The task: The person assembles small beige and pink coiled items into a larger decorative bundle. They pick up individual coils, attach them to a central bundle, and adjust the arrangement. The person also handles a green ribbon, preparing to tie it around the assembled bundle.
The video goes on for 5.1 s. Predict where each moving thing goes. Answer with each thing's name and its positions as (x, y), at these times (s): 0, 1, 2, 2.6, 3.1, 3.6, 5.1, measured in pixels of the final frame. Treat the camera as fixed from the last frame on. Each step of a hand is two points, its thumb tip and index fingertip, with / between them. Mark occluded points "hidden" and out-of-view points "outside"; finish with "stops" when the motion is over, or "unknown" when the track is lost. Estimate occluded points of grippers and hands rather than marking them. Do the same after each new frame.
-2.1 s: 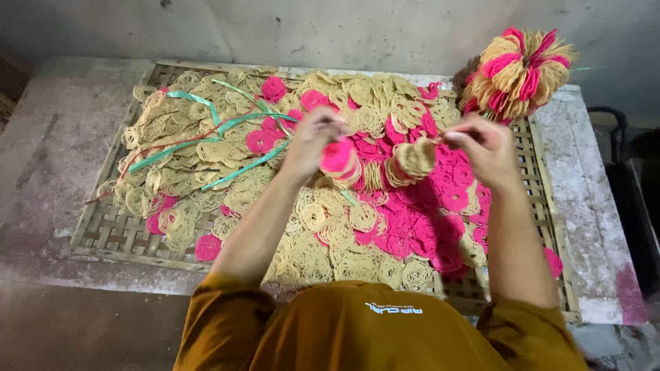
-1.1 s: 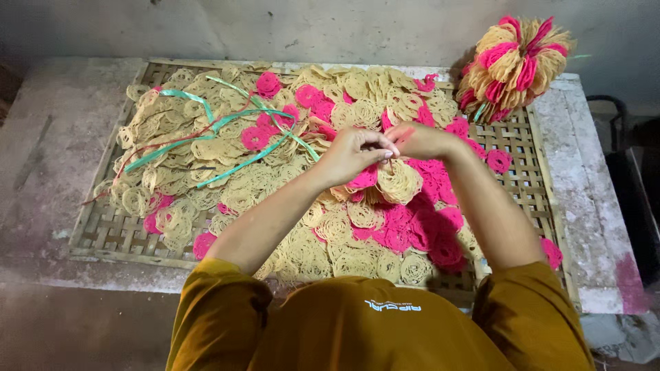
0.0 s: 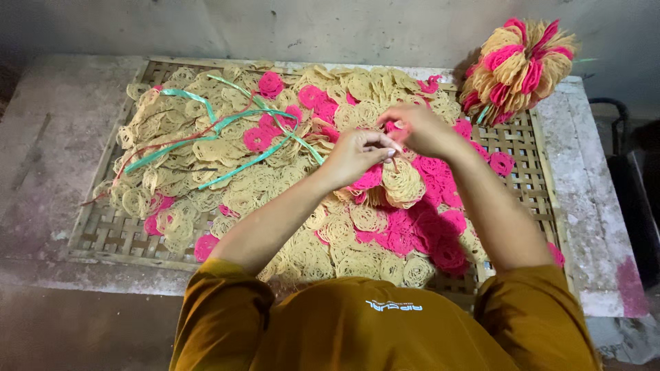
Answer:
beige and pink coil bundle: (384, 181) (369, 182) (370, 175) (370, 171) (373, 184) (371, 181) (378, 176)
left hand: (393, 152)/(399, 152) (374, 142)/(372, 146) (337, 141)/(338, 143) (334, 133)/(337, 134) (390, 151)/(392, 154) (392, 141)/(402, 136) (370, 135)/(372, 126)
right hand: (387, 139)/(383, 125) (393, 171)/(394, 172) (408, 179)/(408, 183) (424, 167)/(423, 172) (403, 141)/(402, 145) (412, 142)/(411, 144) (415, 172)/(411, 184)

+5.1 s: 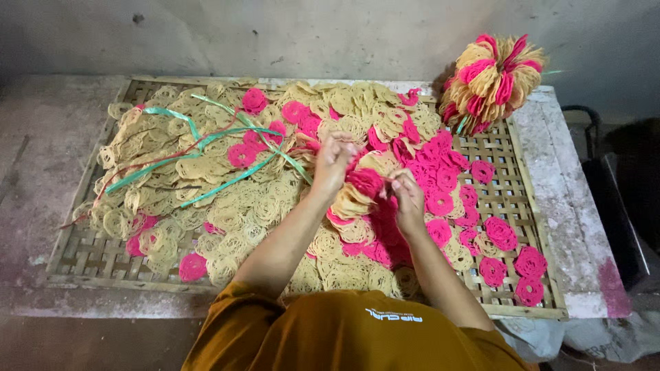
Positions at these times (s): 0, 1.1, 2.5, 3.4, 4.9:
beige and pink coil bundle: (361, 188) (359, 195) (352, 184) (330, 170) (346, 194)
left hand: (351, 148)/(353, 139) (349, 194)/(346, 184) (329, 178)/(340, 184) (308, 155)/(333, 160) (294, 174)/(335, 174)
right hand: (396, 183)/(393, 194) (395, 189)/(385, 197) (399, 182)/(391, 192) (372, 188)/(406, 151) (409, 153)/(364, 160)

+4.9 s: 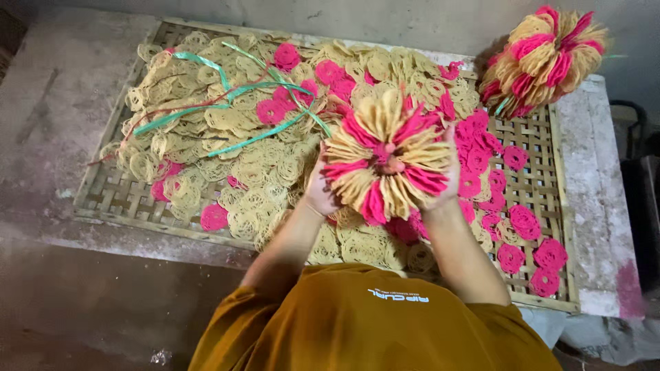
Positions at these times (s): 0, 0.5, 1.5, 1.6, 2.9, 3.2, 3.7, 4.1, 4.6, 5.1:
beige and pink coil bundle: (387, 158) (392, 167) (631, 7) outside (613, 12) (470, 39) stops
light green ribbon: (278, 78) (278, 78) (278, 78) (278, 78) (278, 78) (278, 78) (295, 90) (298, 90) (229, 150) (214, 150)
left hand: (330, 134)/(372, 139) (332, 134)/(390, 153) (331, 163)/(348, 156) (320, 164)/(336, 157) (337, 194)/(324, 166) (338, 200)/(325, 173) (302, 263)/(308, 225) (291, 220)/(282, 179) (244, 197)/(248, 189) (203, 211)/(206, 201)
right hand: (455, 124)/(407, 126) (466, 151)/(436, 146) (560, 13)/outside (559, 16)/outside (543, 73)/(590, 29) (380, 180)/(381, 159) (340, 135)/(342, 133) (322, 111)/(319, 106) (284, 172)/(285, 166) (260, 123)/(254, 115)

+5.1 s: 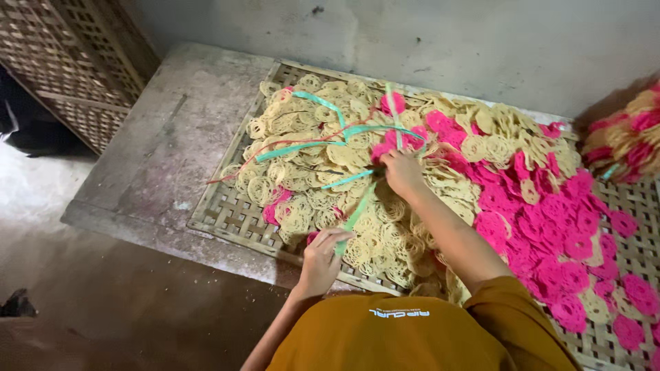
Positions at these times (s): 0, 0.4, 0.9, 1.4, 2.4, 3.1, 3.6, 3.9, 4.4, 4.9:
light green ribbon: (369, 191) (331, 194) (206, 188) (294, 123) (271, 166) stops
teal ribbon: (373, 169) (383, 127) (389, 190) stops
red string: (315, 141) (315, 141) (310, 138) (378, 131) (402, 233) (411, 238) (407, 239) (407, 234) (407, 233) (412, 231)
left hand: (341, 246)/(348, 237) (254, 203)/(257, 205) (127, 192)/(111, 182) (318, 136)/(298, 109) (406, 248)/(400, 254) (415, 240)/(417, 234) (414, 237)/(413, 237) (417, 239)/(413, 233) (413, 237)/(410, 232) (408, 232)/(408, 227)
right hand: (385, 166)/(380, 158) (394, 125)/(396, 122) (356, 123)/(343, 116) (394, 117)/(390, 106) (418, 238)/(417, 233) (421, 239)/(419, 240) (417, 237)/(414, 239) (418, 239)/(418, 228) (420, 234)/(420, 230) (432, 211)/(429, 211)

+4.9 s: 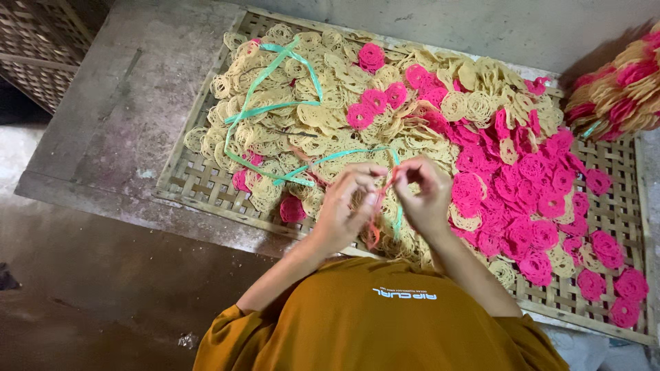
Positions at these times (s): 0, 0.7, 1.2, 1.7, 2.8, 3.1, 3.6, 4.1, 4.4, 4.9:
red string: (383, 193) (382, 196) (379, 198) (382, 199) (132, 200) (262, 101) (409, 191) (447, 202) (469, 208) (505, 218)
left hand: (371, 193)/(371, 188) (382, 187)/(377, 178) (376, 186)/(375, 183) (382, 201)/(377, 191) (44, 124)/(48, 115) (268, 112)/(277, 111) (373, 139)/(378, 135) (449, 251)/(463, 227) (441, 180)/(445, 166) (417, 176)/(424, 157)
right hand: (399, 170)/(396, 171) (387, 180)/(388, 179) (387, 185)/(388, 182) (395, 174)/(394, 173) unknown

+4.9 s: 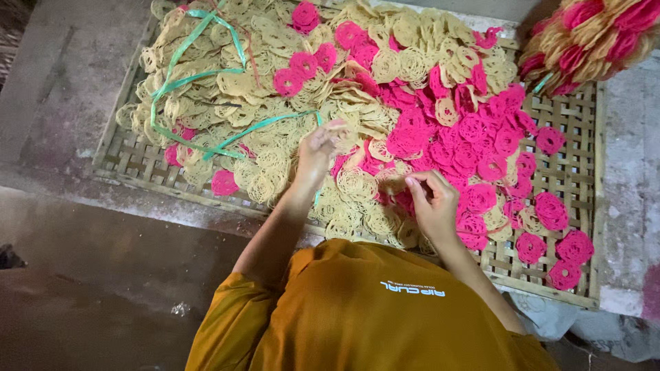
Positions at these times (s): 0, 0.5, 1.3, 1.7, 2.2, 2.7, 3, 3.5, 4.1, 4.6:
red string: (412, 179) (391, 172) (429, 187) (422, 182) (398, 188) (395, 183) (404, 186) (419, 192) (426, 188) (423, 176)
small bunch of beige coils: (341, 136) (366, 165) (418, 189) (408, 190) (388, 170) (390, 172) (401, 174) (414, 191) (411, 198) (415, 195)
left hand: (332, 140)/(341, 120) (349, 158)/(361, 140) (429, 188)/(440, 167) (361, 205)/(378, 180) (364, 161)/(374, 157) (375, 172)/(381, 161) (390, 177)/(399, 168) (411, 185)/(422, 174) (410, 178)/(415, 176) (398, 189)/(404, 173)
right hand: (411, 180)/(410, 179) (401, 179)/(403, 177) (429, 198)/(431, 177) (431, 185)/(424, 180) (402, 189)/(403, 189) (401, 185)/(401, 184) (403, 182)/(405, 179) (419, 194)/(420, 191) (435, 189)/(428, 196) (434, 177)/(427, 174)

